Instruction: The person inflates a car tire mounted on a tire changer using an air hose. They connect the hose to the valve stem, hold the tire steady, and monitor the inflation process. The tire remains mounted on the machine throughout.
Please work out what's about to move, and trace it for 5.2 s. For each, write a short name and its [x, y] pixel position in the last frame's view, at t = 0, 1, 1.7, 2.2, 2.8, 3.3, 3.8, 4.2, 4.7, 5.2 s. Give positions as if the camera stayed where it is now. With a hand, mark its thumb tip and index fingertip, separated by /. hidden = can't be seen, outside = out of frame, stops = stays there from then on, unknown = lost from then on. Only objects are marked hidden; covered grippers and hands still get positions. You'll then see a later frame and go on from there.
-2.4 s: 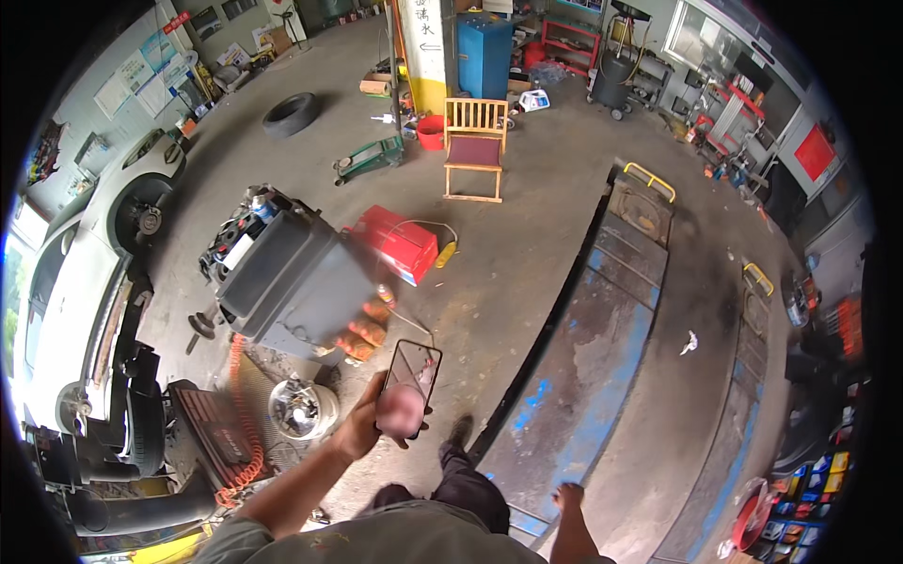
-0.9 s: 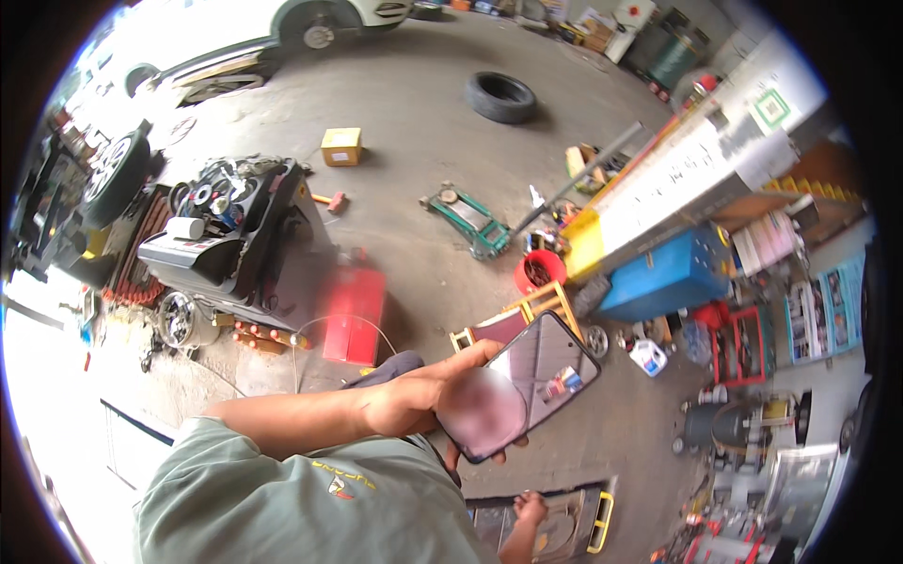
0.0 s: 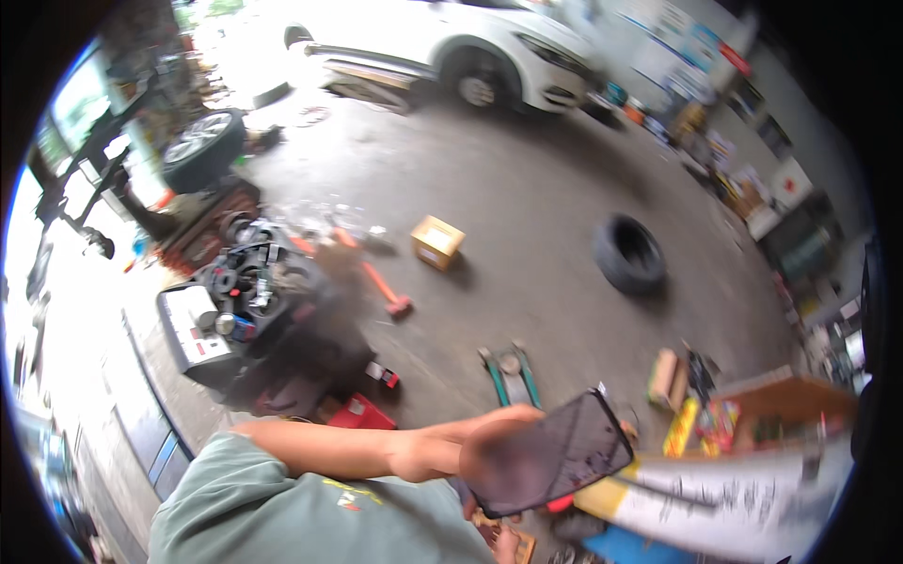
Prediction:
black smartphone: [547, 454] [496, 82] [485, 48] [416, 33] [336, 30] [284, 44] [253, 56] [246, 55] [237, 57] [221, 65]
lit cigarette: hidden [570, 102] [543, 30] [468, 8] outside [311, 28] hidden hidden hidden hidden
left hand: [484, 480]/[546, 432] [484, 86]/[476, 79] [486, 48]/[473, 47] [422, 34]/[406, 34] [343, 27]/[326, 35] [292, 38]/[277, 50] [259, 49]/[245, 63] [253, 48]/[241, 60] [243, 51]/[230, 62] [227, 58]/[217, 71]
right hand: [502, 521]/[496, 522] [587, 103]/[573, 102] [560, 28]/[538, 22] [485, 4]/outside outside [321, 17]/[309, 32] [316, 71]/[315, 75] [316, 69]/[315, 71] [253, 50]/[251, 53] [195, 99]/[196, 104]

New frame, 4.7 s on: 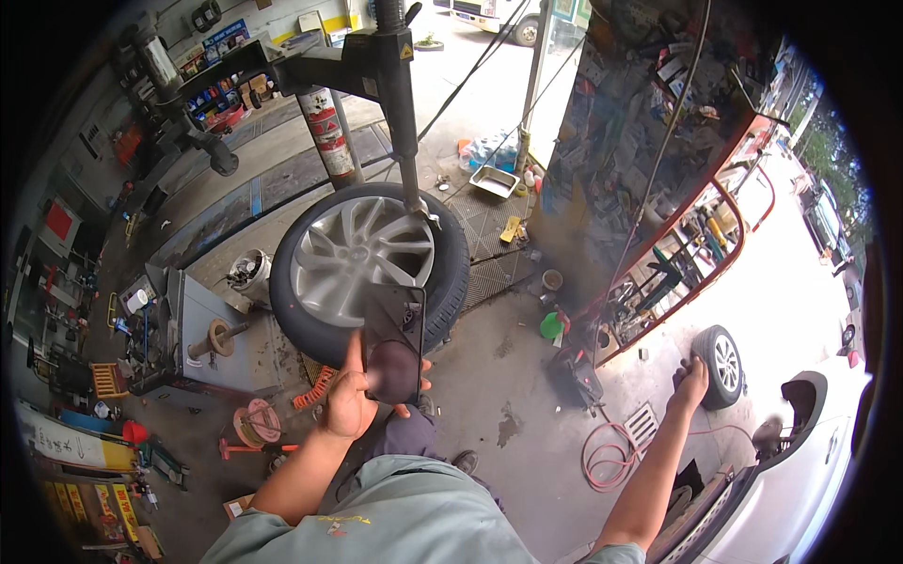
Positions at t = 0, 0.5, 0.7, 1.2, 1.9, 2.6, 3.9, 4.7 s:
black smartphone: [392, 343] [294, 291] [265, 276] [313, 168] [392, 95] [373, 203] [369, 290] [520, 237]
left hand: [371, 374]/[375, 315] [268, 313]/[307, 279] [245, 295]/[293, 268] [301, 184]/[344, 165] [381, 120]/[429, 96] [359, 199]/[389, 210] [361, 291]/[408, 296] [497, 206]/[536, 243]
right hand: [697, 358]/[692, 350] [477, 208]/[480, 213] [448, 124]/[447, 124] [468, 242]/[470, 258] [467, 252]/[470, 265] [448, 238]/[436, 252] [596, 240]/[593, 244] [623, 295]/[622, 297]

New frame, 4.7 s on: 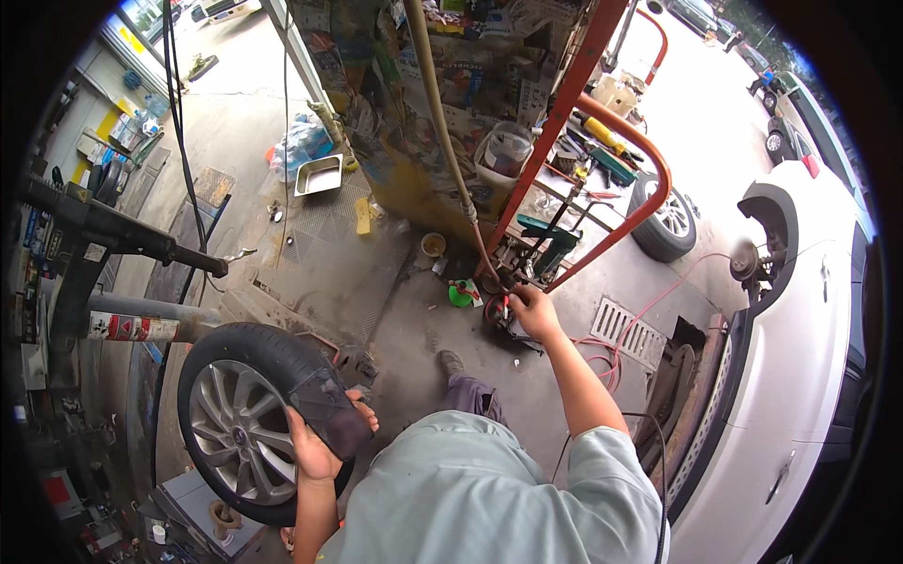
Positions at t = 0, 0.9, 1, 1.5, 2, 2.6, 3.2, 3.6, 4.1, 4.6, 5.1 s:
black smartphone: [330, 413] [314, 553] outside outside outside [352, 557] outside outside outside [380, 527] [371, 490]
orange coiled air hose: hidden [291, 510] [291, 510] [291, 510] [291, 510] [294, 467] outside outside outside [409, 552] [404, 471]
left hand: [281, 405]/[353, 393] outside/[303, 535] outside/[299, 555] outside outside outside/[347, 548] outside outside outside [339, 520]/[400, 512] [324, 494]/[374, 469]
right hand: [512, 297]/[513, 294] [297, 399]/[301, 398] [278, 433]/[283, 432] [250, 524]/[256, 522] [273, 512]/[278, 510] [325, 490]/[324, 487] outside outside outside/[434, 562] [532, 399]/[529, 398] [508, 251]/[508, 252]

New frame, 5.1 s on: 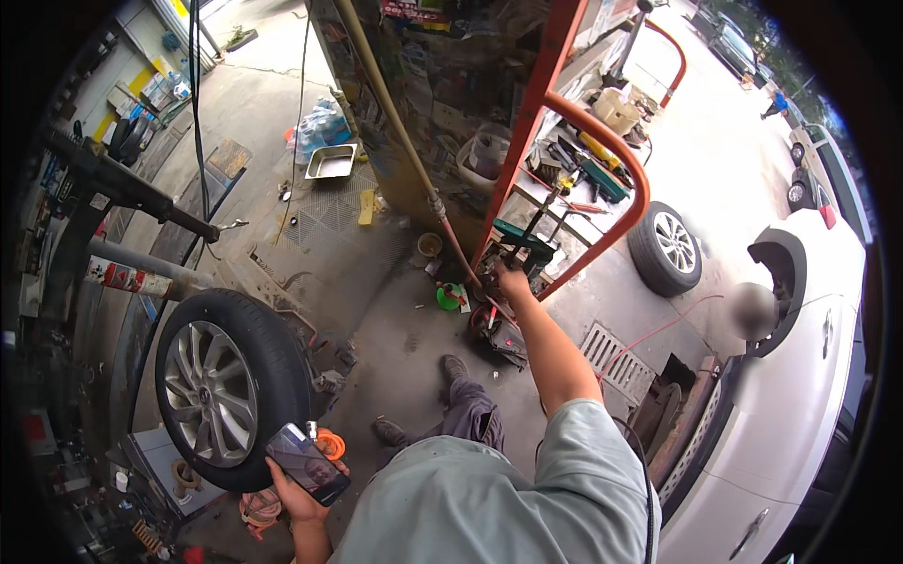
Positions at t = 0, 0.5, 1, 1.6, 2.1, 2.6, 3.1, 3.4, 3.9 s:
black smartphone: [308, 464] [313, 469] [308, 531] [303, 548] [299, 556] outside [241, 540] [225, 518] [226, 507]
orange coiled air hose: [329, 446] [327, 450] [324, 504] [306, 513] [301, 517] [279, 526] [239, 503] [224, 483] [231, 487]
tire inflator gauge with black hose: hidden [534, 269] [529, 280] [408, 449] [320, 540] [199, 518] [240, 398] [263, 395] [242, 398]
left hand: [262, 457]/[315, 444] [273, 471]/[309, 442] [275, 529]/[298, 502] [276, 548]/[298, 527] [273, 558]/[285, 537] outside/[257, 555] [218, 546]/[223, 529] [200, 521]/[214, 510] [200, 508]/[217, 514]
right hand: [497, 258]/[499, 260] [518, 270]/[521, 277] [512, 272]/[515, 271] [399, 451]/[406, 447] [308, 540]/[315, 537] [180, 509]/[193, 514] [210, 312]/[215, 331] [225, 302]/[231, 315] [244, 386]/[226, 368]

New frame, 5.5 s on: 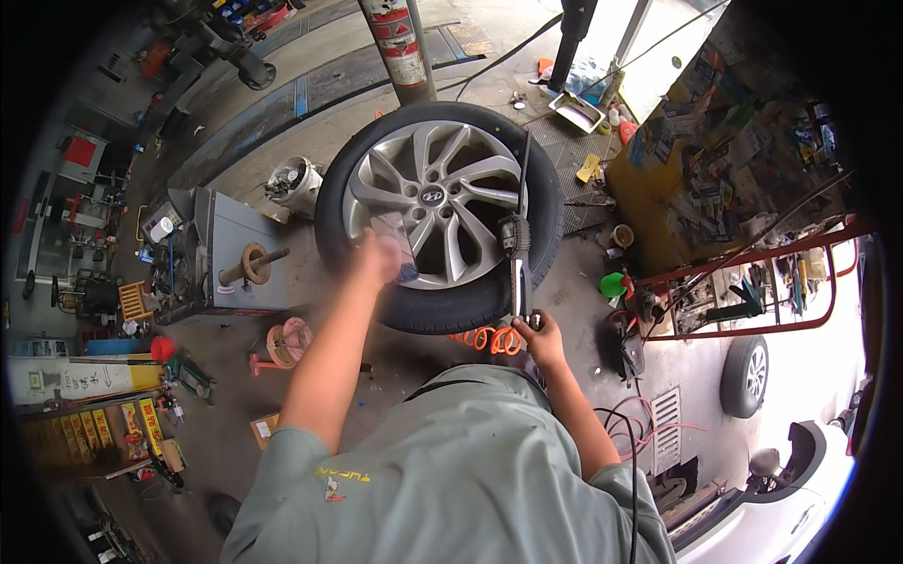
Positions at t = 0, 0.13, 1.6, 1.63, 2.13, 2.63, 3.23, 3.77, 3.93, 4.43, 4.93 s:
orange coiled air hose: [488, 340] [492, 336] [488, 330] [495, 329] [565, 325] [551, 329] [489, 359] [481, 373] [481, 370] [515, 323] [572, 274]
tire inflator gauge with black hose: [515, 237] [508, 238] [514, 187] [514, 185] [529, 200] [521, 165] [456, 192] [632, 346] [557, 376] [545, 285] [602, 250]
left hand: [365, 231]/[389, 245] [368, 228]/[390, 240] [541, 213]/[533, 224] [542, 212]/[535, 222] [572, 222]/[569, 230] [575, 199]/[573, 210] [506, 230]/[507, 243] [515, 207]/[563, 242] [519, 139]/[554, 177] [354, 71]/[316, 70] [461, 153]/[450, 151]
right hand: [517, 321]/[527, 320] [512, 323]/[521, 319] [529, 330]/[532, 310] [535, 325]/[538, 307] [598, 303]/[587, 311] [604, 287]/[583, 308] [548, 300]/[537, 276] [561, 401]/[574, 345] [553, 420]/[552, 373] [570, 346]/[567, 314] [609, 283]/[603, 264]

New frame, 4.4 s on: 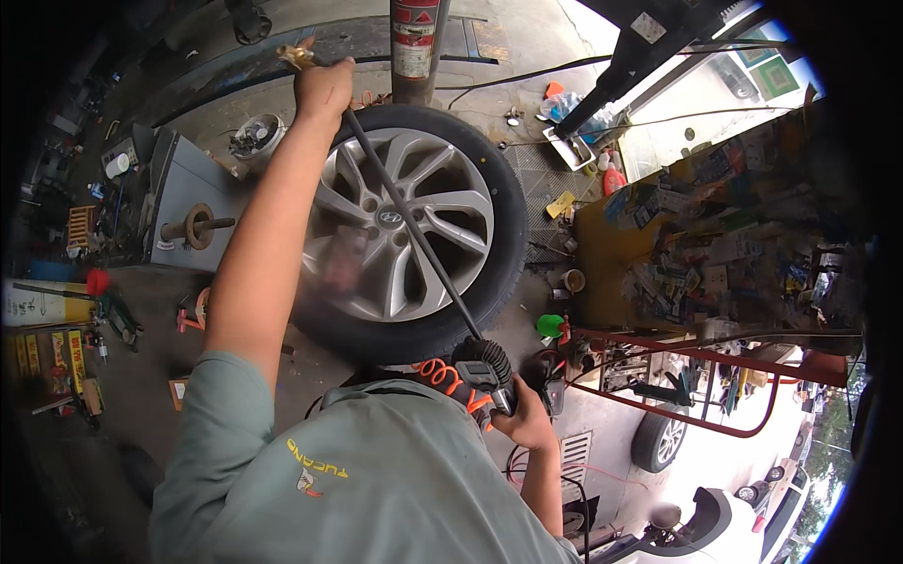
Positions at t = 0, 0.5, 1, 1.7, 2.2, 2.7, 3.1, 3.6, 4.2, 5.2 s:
orange coiled air hose: [444, 378] [515, 333] [513, 308] [514, 310] [515, 312] [517, 320] [516, 322] [501, 341] [459, 373] [525, 420]
tire inflator gauge with black hose: [484, 367] [552, 318] [542, 302] [536, 302] [548, 302] [555, 304] [556, 307] [560, 316] [555, 367] [573, 443]
left hand: [352, 58]/[312, 44] [439, 173]/[429, 168] [445, 176]/[435, 179] [441, 172]/[433, 184] [445, 167]/[432, 176] [448, 165]/[435, 172] [451, 166]/[439, 175] [450, 168]/[441, 179] [458, 318]/[463, 324] [691, 375]/[692, 373]
right hand: [494, 414]/[499, 381] [549, 351]/[549, 329] [541, 332]/[541, 316] [529, 330]/[528, 310] [538, 331]/[533, 312] [544, 334]/[537, 318] [541, 334]/[541, 322] [534, 346]/[538, 339] [504, 387]/[515, 356] [547, 455]/[553, 445]

